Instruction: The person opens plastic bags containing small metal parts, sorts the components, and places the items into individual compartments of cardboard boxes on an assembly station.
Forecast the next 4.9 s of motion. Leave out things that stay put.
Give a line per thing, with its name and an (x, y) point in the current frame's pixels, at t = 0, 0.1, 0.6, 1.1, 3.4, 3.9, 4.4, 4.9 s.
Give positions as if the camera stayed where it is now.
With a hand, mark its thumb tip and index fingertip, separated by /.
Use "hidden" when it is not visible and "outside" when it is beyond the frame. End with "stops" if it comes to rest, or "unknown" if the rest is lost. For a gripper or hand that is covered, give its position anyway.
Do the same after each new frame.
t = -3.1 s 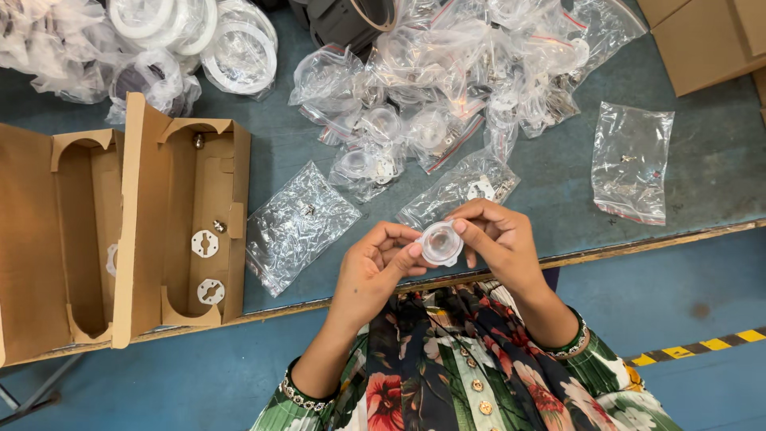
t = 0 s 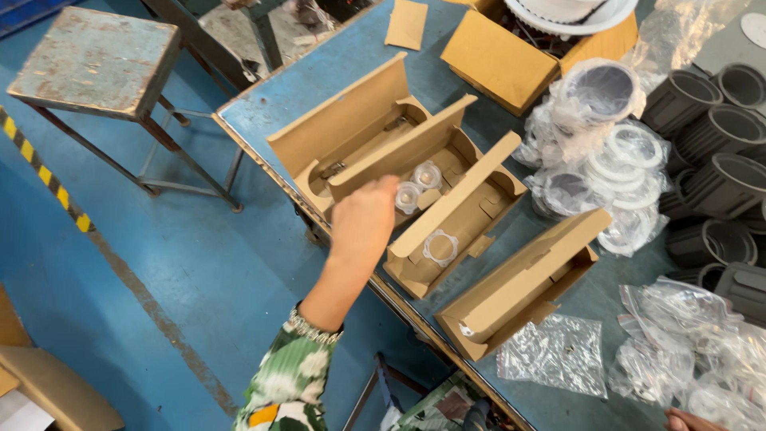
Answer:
translucent plastic gasket rings: (440, 247) (440, 247) hidden hidden hidden hidden (447, 178) (475, 237)
left hand: (391, 190)/(393, 183) (435, 247)/(435, 239) (449, 246)/(450, 237) (469, 223)/(468, 219) (379, 198)/(379, 193) (403, 189)/(403, 191) (429, 163)/(424, 162) (485, 205)/(479, 207)
right hand: (665, 401)/(667, 404) (671, 410)/(674, 413) outside outside unknown

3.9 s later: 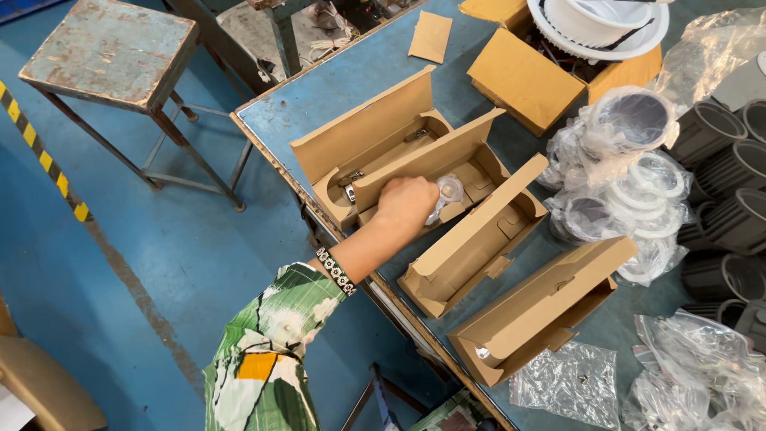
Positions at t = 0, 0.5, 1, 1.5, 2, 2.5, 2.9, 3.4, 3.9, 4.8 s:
translucent plastic gasket rings: hidden (473, 197) (496, 258) (495, 248) stops
left hand: (421, 203)/(421, 204) (459, 181)/(454, 180) (513, 229)/(506, 229) (557, 247)/(563, 234) outside outside outside outside outside outside

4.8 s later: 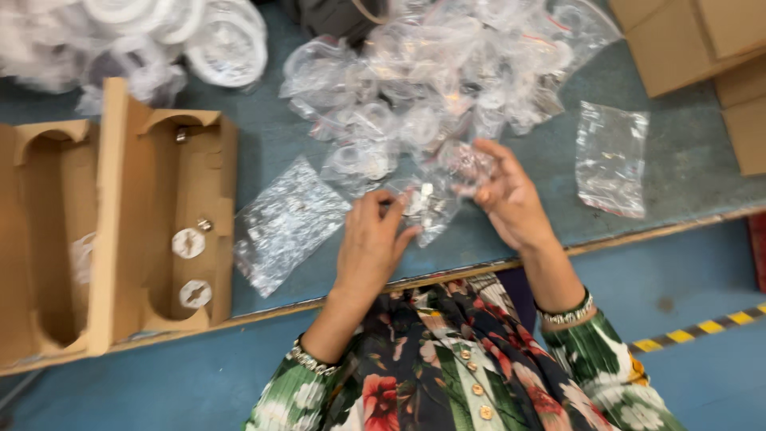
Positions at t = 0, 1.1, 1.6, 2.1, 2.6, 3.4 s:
clear zip bag for metal parts: (440, 189) (457, 187) (454, 189) (469, 168) stops
white slotted metal disc: (412, 206) (408, 217) (399, 209) (404, 223) (388, 220) (388, 220)
small metal latch bracket: (426, 196) hidden (416, 216) (416, 213) (412, 212) (405, 209)
small shiny metal knob: hidden hidden hidden (423, 209) (392, 206) (175, 157)
left hand: (420, 234)/(413, 189) (424, 228)/(415, 192) (424, 234)/(423, 201) (422, 228)/(415, 199) (395, 208)/(379, 196) (370, 233)/(355, 204)
right hand: (485, 189)/(488, 147) (479, 176)/(472, 177) (468, 181)/(457, 176) (517, 165)/(553, 139) (459, 207)/(467, 187) (458, 225)/(460, 222)

